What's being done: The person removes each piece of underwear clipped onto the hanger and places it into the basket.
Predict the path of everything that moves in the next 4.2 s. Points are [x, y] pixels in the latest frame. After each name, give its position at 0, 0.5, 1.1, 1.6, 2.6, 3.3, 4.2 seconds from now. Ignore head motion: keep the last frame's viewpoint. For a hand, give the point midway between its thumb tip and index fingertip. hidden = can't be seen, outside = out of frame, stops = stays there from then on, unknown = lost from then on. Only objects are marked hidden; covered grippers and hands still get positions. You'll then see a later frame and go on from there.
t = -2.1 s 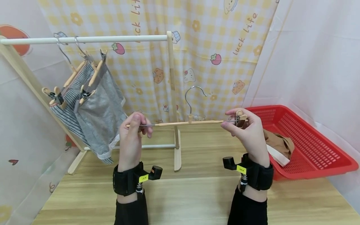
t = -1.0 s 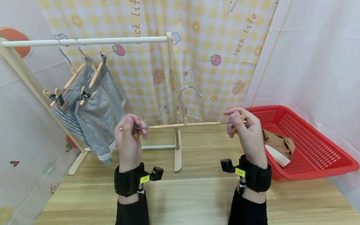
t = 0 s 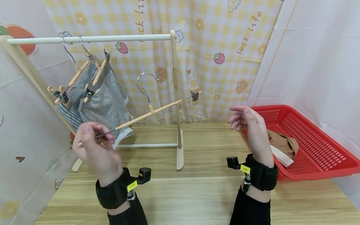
wooden clip hanger: [152, 112] [148, 110] [134, 106] [133, 103] [135, 73] [144, 68] [141, 66]
left hand: [93, 130] [90, 132] [77, 142] [76, 148] [126, 110] [140, 107] [141, 103]
right hand: [235, 109] [230, 112] [226, 115] [227, 114] [225, 115] [223, 116] [221, 116]

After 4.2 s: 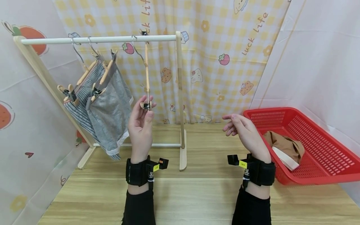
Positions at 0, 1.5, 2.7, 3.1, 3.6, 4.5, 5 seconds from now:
left hand: [146, 103] [140, 110] [134, 109] [132, 107] [127, 108] [99, 111] [101, 88]

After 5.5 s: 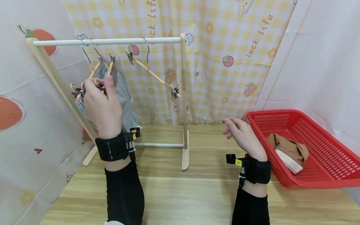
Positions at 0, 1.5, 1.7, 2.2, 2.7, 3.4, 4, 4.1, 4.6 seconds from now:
wooden clip hanger: [110, 69] [111, 73] [111, 72] [110, 69] [114, 70] [120, 68] [122, 94] [123, 97] [124, 100]
plain gray underwear: [127, 109] [122, 107] [124, 107] [124, 104] [127, 104] [131, 105] [132, 126] [133, 128] [134, 128]
left hand: [101, 78] [86, 74] [86, 72] [86, 71] [89, 74] [94, 81] [100, 120] [100, 123] [100, 124]
right hand: [222, 120] [176, 96] [177, 97] stops

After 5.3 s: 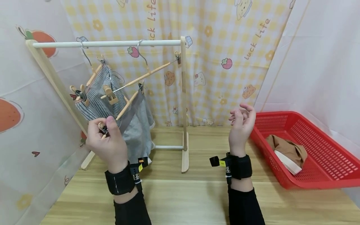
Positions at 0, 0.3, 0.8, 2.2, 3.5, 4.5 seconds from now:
wooden clip hanger: [129, 103] [135, 107] [141, 112] [147, 120] [187, 129] [192, 131]
plain gray underwear: [137, 130] [140, 134] [144, 138] [148, 148] [186, 158] [192, 162]
left hand: [105, 122] [113, 119] [119, 118] [92, 138] [134, 127] [142, 130]
right hand: [238, 107] [244, 107] [245, 109] [239, 111] [233, 120] [244, 124]

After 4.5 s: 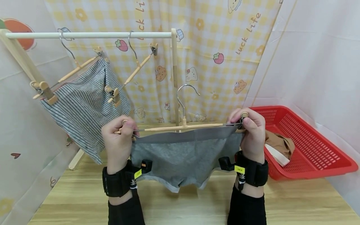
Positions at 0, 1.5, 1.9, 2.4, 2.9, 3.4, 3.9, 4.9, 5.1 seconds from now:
left hand: [132, 127] [134, 125] [133, 125] [125, 126] [125, 126] [128, 127] [130, 126] stops
right hand: [237, 118] [238, 117] [237, 117] [230, 117] [234, 114] [245, 116] [248, 116] stops

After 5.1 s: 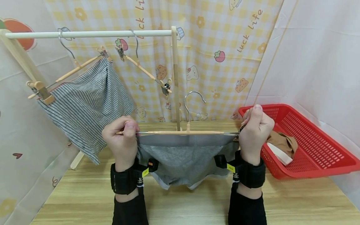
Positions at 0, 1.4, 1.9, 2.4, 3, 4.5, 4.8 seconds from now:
wooden clip hanger: [188, 133] [188, 133] [188, 133] [188, 133] [180, 125] [187, 126] [190, 126]
plain gray underwear: [185, 159] [185, 160] [176, 168] [166, 176] [165, 174] [167, 172] [167, 172]
left hand: [132, 126] [130, 127] [132, 129] [132, 127] [122, 125] [135, 121] [136, 120]
right hand: [251, 116] [249, 115] [249, 115] [249, 115] [235, 112] [228, 123] [232, 122]

